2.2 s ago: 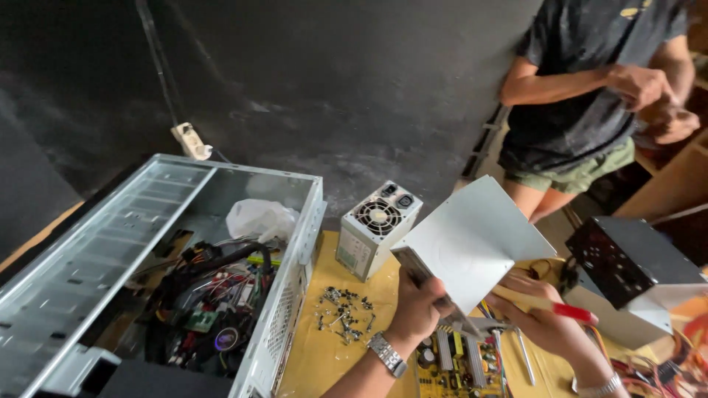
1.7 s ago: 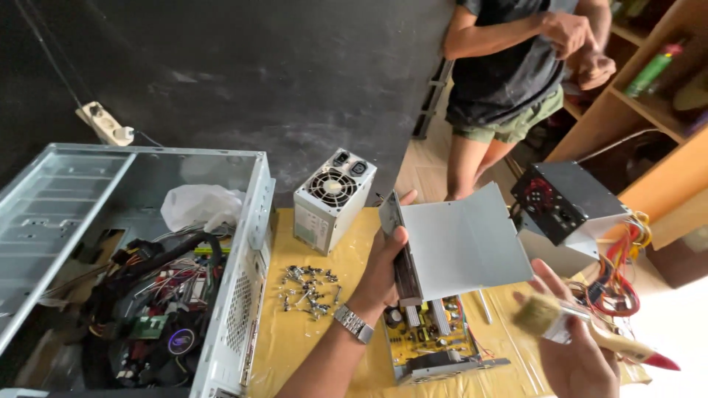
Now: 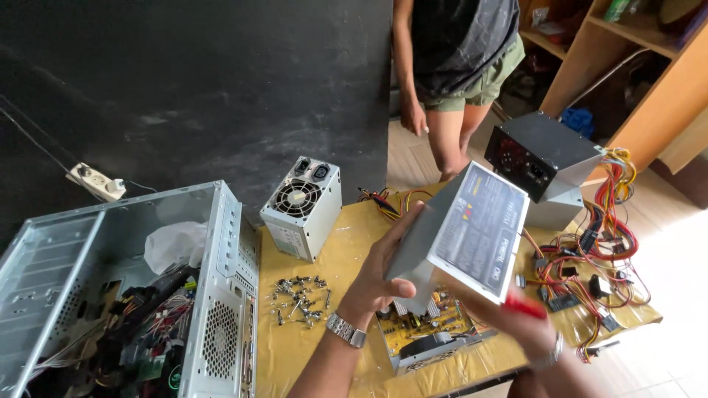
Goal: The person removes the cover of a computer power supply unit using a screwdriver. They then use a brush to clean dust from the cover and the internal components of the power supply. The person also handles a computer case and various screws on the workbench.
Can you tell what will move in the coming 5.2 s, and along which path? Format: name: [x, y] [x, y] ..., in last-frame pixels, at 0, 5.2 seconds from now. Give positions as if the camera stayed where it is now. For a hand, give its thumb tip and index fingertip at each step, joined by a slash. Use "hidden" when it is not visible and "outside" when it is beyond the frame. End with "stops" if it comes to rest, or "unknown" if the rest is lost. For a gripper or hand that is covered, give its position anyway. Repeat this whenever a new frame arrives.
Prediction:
wooden paintbrush with red tip: [511, 303] [504, 268]
right hand: [422, 337]/[401, 319] [489, 349]/[490, 321]

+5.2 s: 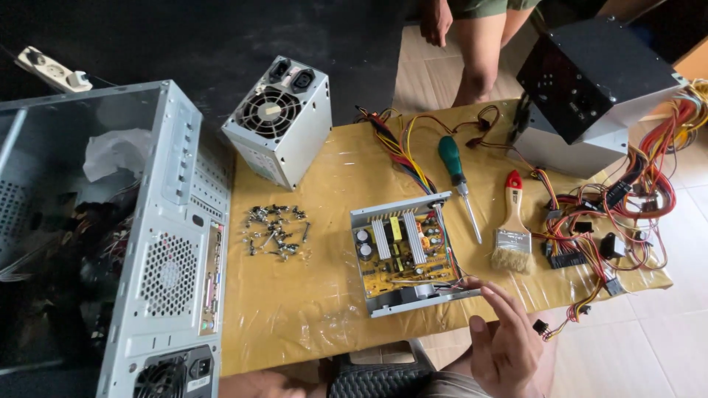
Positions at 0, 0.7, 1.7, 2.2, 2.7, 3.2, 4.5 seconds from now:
open power supply with circuit board and wires: [407, 254] [407, 279] [404, 292] [403, 295] [404, 299] [402, 299] [398, 278]
right hand: [482, 320]/[489, 291] [487, 323]/[481, 306] [495, 327]/[489, 324] [493, 329]/[489, 326] [493, 330]/[489, 328] [492, 325]/[487, 323] [510, 301]/[502, 294]

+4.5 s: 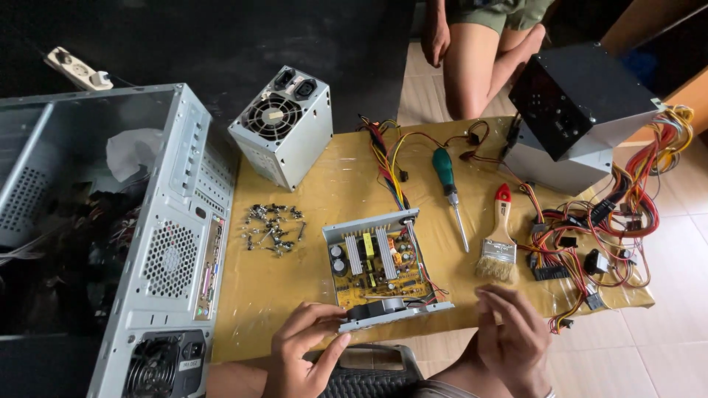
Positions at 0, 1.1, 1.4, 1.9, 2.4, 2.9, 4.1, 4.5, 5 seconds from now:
green-handled screwdriver: [450, 193] [454, 170] [454, 178] [494, 188] [488, 192] [483, 193] [474, 212] [471, 213] [470, 239]
open power supply with circuit board and wires: [378, 271] [394, 267] [392, 265] [384, 267] [384, 239] [388, 249] [388, 257] stops
left hand: [350, 332]/[352, 322] [423, 171]/[419, 193] [416, 197]/[419, 206] [396, 224]/[416, 212] [410, 206]/[402, 195] [417, 255]/[422, 261] [431, 251]/[420, 253] [441, 253]/[421, 260] [439, 260]/[428, 268]
right hand: [485, 299]/[477, 293] [451, 153]/[464, 112] [445, 159]/[462, 126] [504, 181]/[514, 146] [504, 179]/[510, 133] [493, 180]/[502, 149] [486, 209]/[492, 170] [484, 211]/[486, 173] [499, 208]/[475, 208]

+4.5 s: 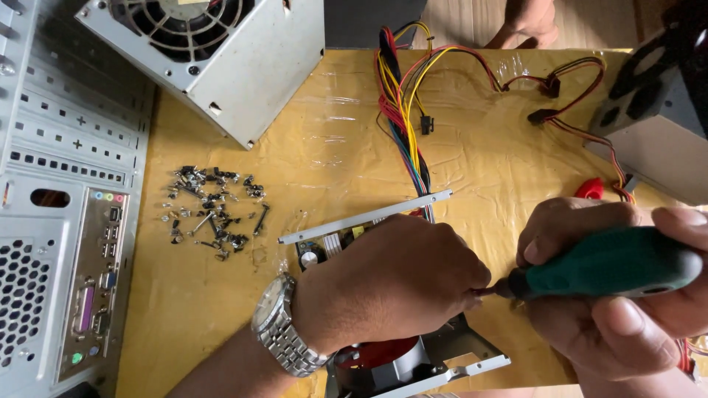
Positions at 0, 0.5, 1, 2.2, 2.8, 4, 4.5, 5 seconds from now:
green-handled screwdriver: [570, 274] [550, 312] [549, 336] [539, 312] [535, 315] [538, 281] [540, 266] [560, 237]
left hand: [477, 297]/[441, 300] [472, 309]/[450, 309] [465, 306]/[441, 293] [438, 288]/[422, 295] [439, 288]/[429, 289] [456, 291]/[438, 286] [458, 293]/[435, 286] [492, 288]/[459, 283]
right hand: [626, 305]/[664, 226] [650, 293]/[589, 274] [659, 341]/[613, 308] [645, 330]/[632, 283] [647, 347]/[637, 286] [643, 304]/[615, 233] [640, 268]/[613, 197] [586, 258]/[694, 116]

